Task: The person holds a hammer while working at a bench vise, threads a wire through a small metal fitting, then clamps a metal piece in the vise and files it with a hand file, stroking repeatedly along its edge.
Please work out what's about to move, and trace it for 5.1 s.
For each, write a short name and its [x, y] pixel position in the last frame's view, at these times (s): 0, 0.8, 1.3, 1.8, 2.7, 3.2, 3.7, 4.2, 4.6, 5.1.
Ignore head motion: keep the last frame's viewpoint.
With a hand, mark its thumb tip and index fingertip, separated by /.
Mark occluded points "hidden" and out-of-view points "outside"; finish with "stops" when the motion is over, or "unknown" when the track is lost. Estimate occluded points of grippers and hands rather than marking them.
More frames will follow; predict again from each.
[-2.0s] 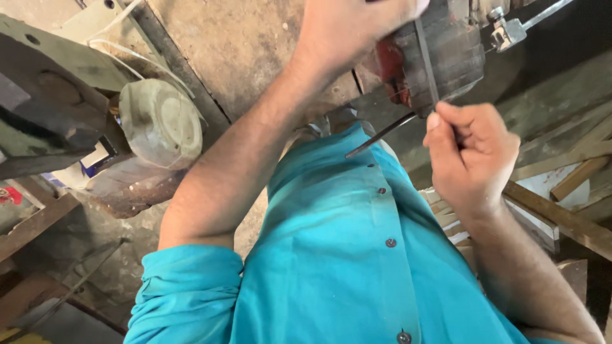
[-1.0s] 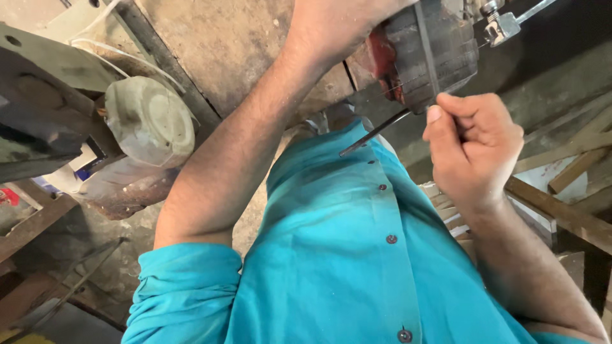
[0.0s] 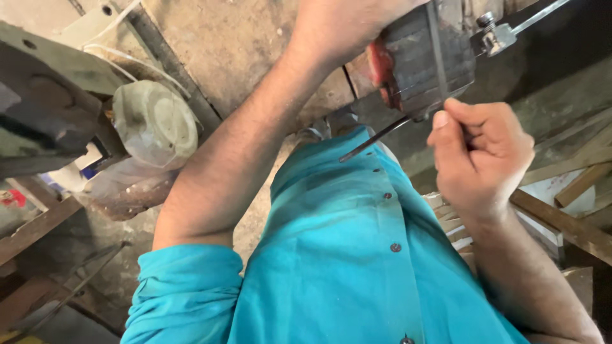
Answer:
slim metal hand file: [439, 59] [430, 89] [428, 72] [436, 102] [435, 91] [436, 60] [436, 83] [438, 97] [442, 62] [431, 47]
left hand: [396, 6]/[375, 22] [423, 19]/[398, 22] [415, 18]/[392, 24] [436, 24]/[412, 28] [450, 10]/[415, 10] [412, 8]/[390, 35] [423, 28]/[404, 34] [447, 14]/[415, 16] outside [432, 2]/[408, 21]
right hand: [441, 121]/[447, 121] [433, 127]/[439, 126] [440, 127]/[449, 125] [440, 136]/[446, 134] [440, 130]/[447, 124] [445, 124]/[451, 123] [447, 145]/[454, 144] [440, 129]/[447, 127] [446, 122]/[452, 122] [439, 115]/[445, 116]

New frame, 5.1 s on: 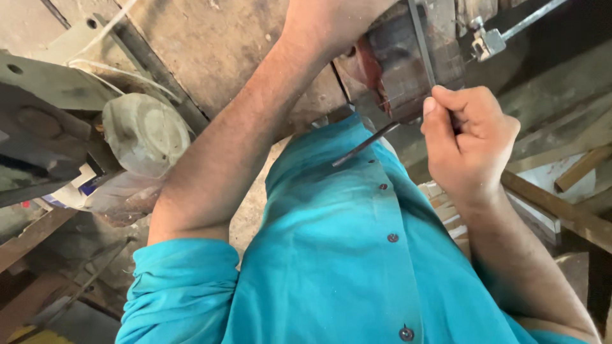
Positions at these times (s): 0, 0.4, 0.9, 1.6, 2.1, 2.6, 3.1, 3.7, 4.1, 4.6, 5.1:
slim metal hand file: [423, 48] [421, 44] [443, 102] [426, 62] [435, 54] [428, 48] [438, 47] [449, 89] [446, 97] [435, 74] [446, 51]
left hand: [423, 2]/[400, 21] outside/[381, 14] [441, 41]/[416, 35] [417, 12]/[398, 11] outside outside/[406, 8] outside/[390, 0] [435, 32]/[408, 32] [438, 42]/[409, 36] unknown
right hand: [432, 116]/[438, 117] [432, 107]/[438, 108] [448, 150]/[455, 145] [434, 126]/[440, 127] [443, 116]/[449, 115] [439, 114]/[445, 115] [445, 107]/[450, 108] [457, 148]/[464, 147] [455, 159]/[465, 153] [442, 126]/[448, 123] [449, 114]/[455, 115]

